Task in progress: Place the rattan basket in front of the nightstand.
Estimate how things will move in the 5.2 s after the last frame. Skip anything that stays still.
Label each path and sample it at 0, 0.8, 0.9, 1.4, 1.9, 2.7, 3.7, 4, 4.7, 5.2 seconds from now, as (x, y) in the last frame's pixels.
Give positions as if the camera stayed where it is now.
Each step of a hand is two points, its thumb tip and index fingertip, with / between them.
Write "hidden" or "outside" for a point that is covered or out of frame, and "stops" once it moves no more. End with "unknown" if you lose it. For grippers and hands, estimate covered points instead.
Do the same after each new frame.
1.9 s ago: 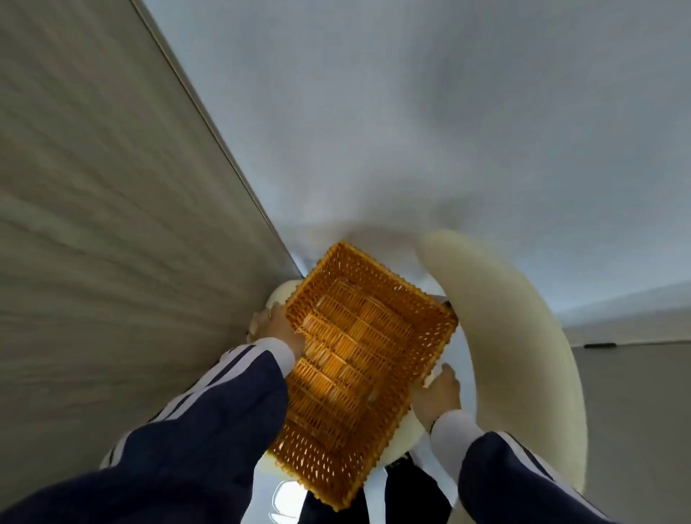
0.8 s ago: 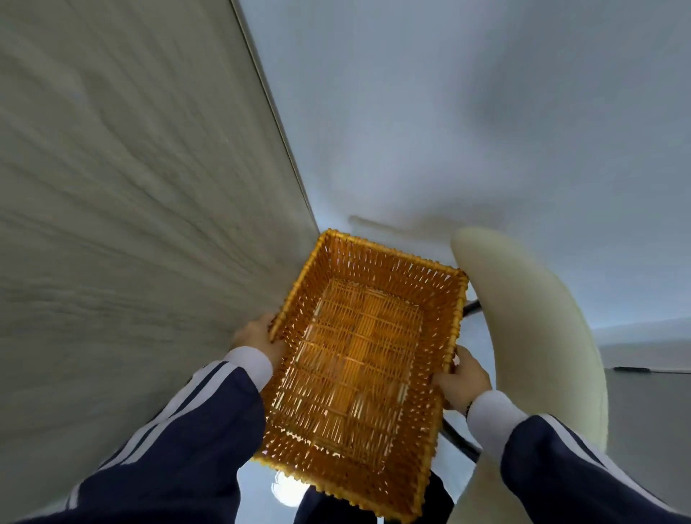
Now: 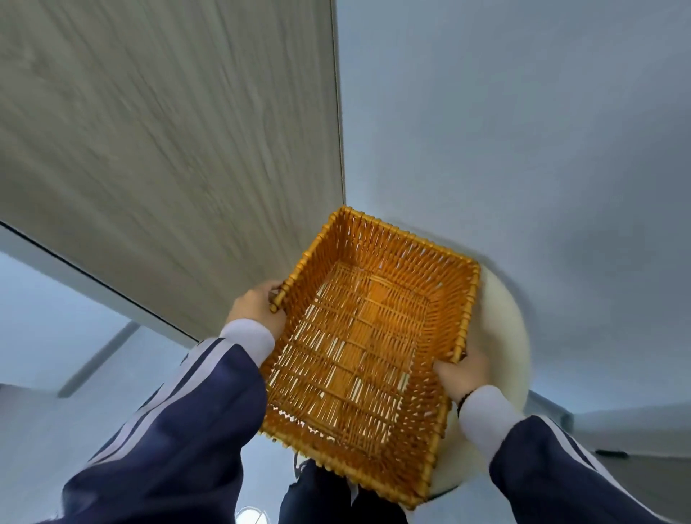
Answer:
orange rattan basket: (360, 354) (214, 514) outside outside outside outside outside outside outside outside
left hand: (277, 304)/(283, 282) (92, 464)/(100, 425) (52, 504)/(62, 460) outside outside outside outside outside outside outside
right hand: (430, 362)/(430, 354) (325, 520)/(312, 506) outside outside (67, 497)/(52, 482) outside outside outside outside outside

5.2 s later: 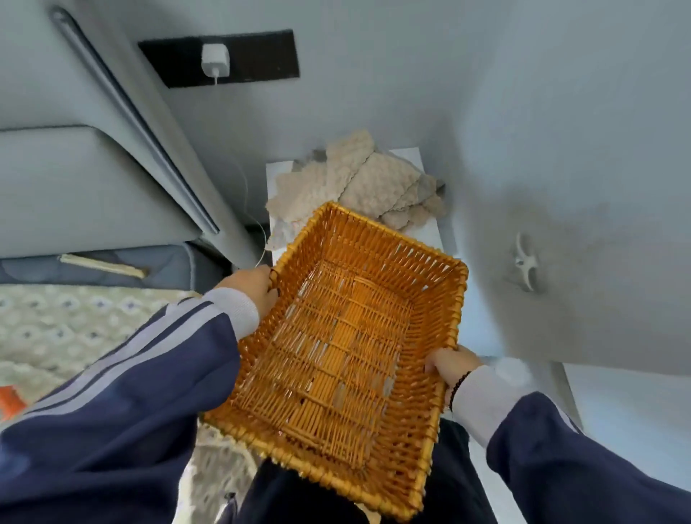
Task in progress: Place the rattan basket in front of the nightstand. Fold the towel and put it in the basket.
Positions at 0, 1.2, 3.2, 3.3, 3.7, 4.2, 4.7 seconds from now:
orange rattan basket: (340, 357) (354, 343) hidden (353, 349) (352, 352) (348, 354) (339, 326)
left hand: (272, 285)/(263, 280) (336, 342)/(346, 331) unknown
right hand: (425, 370)/(421, 355) (365, 389)/(366, 384) unknown

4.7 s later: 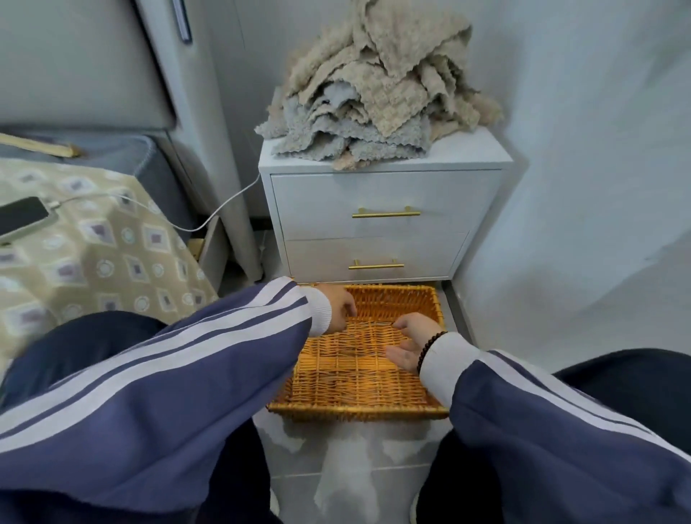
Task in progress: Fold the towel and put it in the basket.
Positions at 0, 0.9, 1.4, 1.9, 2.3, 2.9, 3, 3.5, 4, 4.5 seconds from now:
beige textured towel: (408, 32) (408, 32) (408, 32) (409, 23) outside (322, 140) (314, 141) (306, 147) (311, 154) (355, 169)
pile of beige and grey towels: (373, 95) (373, 95) (373, 95) (373, 95) (373, 95) (373, 95) (389, 91) (389, 77) (381, 63) (375, 32)
left hand: (343, 319)/(355, 310) (334, 217)/(353, 208) (347, 125)/(360, 113) (332, 102)/(344, 90) (339, 89)/(349, 87) (323, 95)/(308, 83) (313, 94)/(297, 81) (303, 110)/(287, 86) (313, 103)/(300, 85) (347, 68)/(356, 90)
right hand: (389, 327)/(396, 331) (430, 203)/(421, 199) (421, 125)/(413, 117) (394, 54)/(399, 61) outside (417, 92)/(426, 78) (384, 119)/(404, 76) (334, 138)/(353, 89) (343, 112)/(361, 75) (393, 113)/(398, 100)

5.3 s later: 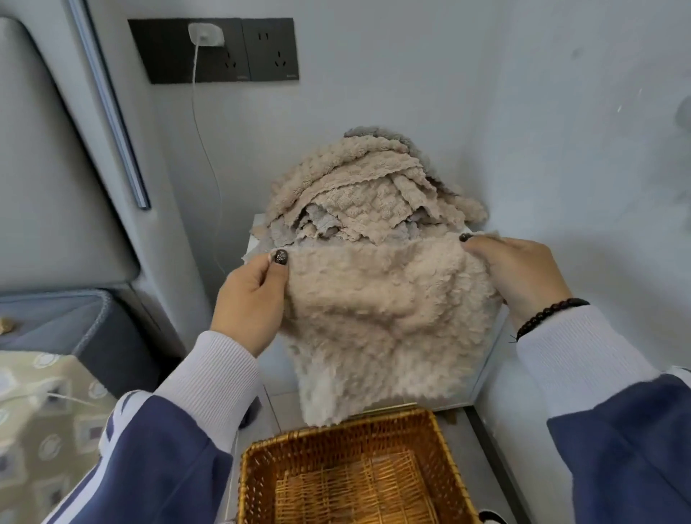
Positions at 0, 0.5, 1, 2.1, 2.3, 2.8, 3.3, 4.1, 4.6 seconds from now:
beige textured towel: (378, 319) (346, 318) (333, 280) (354, 301) (356, 286) (366, 296) (330, 381) (337, 317) (307, 312)
left hand: (281, 249)/(282, 283) (254, 258)/(262, 285) (247, 223)/(266, 223) (288, 290)/(289, 265) (276, 254)/(279, 251) (260, 270)/(253, 249) (288, 298)/(286, 278) (294, 258)/(284, 246) (214, 257)/(202, 255)
right hand: (458, 239)/(463, 248) (433, 237)/(437, 250) (417, 213)/(396, 217) (417, 284)/(401, 260) (426, 256)/(426, 251) (474, 260)/(472, 231) (430, 327)/(432, 315) (357, 339)/(380, 335) (403, 290)/(409, 304)

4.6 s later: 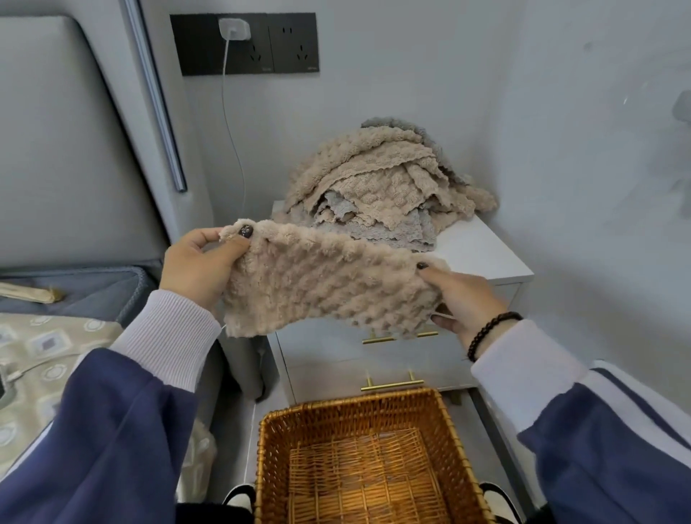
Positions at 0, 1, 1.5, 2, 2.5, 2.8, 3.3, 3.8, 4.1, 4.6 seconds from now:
beige textured towel: (333, 279) (370, 247) (379, 233) (379, 245) (376, 284) (376, 285) (361, 275) (352, 290) (344, 295) (379, 313)
left hand: (248, 233)/(238, 231) (260, 210)/(249, 199) (271, 209)/(254, 178) (281, 239)/(267, 197) (294, 285)/(301, 273) (293, 284)/(301, 282) (308, 260)/(315, 245) (324, 245)/(350, 256) (327, 257)/(333, 248) (343, 269)/(341, 250)
right hand: (415, 269)/(420, 281) (467, 195)/(461, 232) (485, 204)/(483, 206) (484, 232)/(482, 213) (452, 254)/(459, 218) (444, 258)/(451, 215) (409, 271)/(426, 215) (337, 310)/(366, 217) (371, 285)/(372, 224) (399, 267)/(399, 266)

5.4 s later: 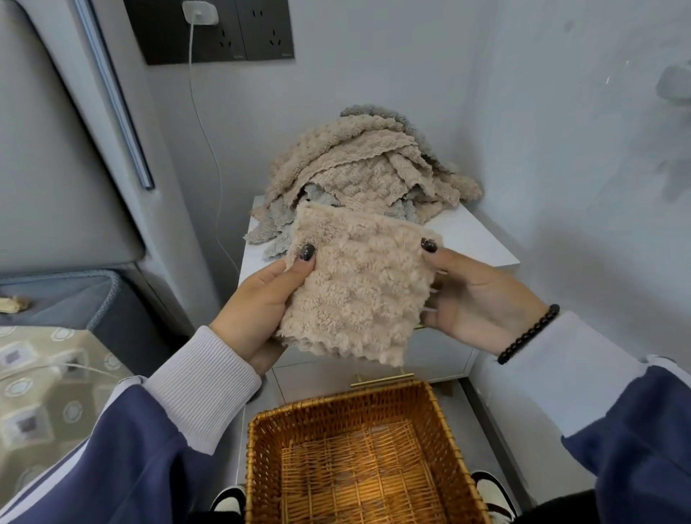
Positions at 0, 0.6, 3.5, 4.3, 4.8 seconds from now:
beige textured towel: (360, 284) (365, 281) (423, 442) (415, 436) (415, 436)
left hand: (315, 262)/(335, 261) (315, 298)/(326, 255) (414, 419)/(417, 425) (384, 380)/(384, 387) (363, 340)/(370, 351)
right hand: (421, 260)/(385, 260) (419, 295)/(389, 273) (422, 472)/(415, 478) (416, 426)/(407, 428) (412, 340)/(403, 344)

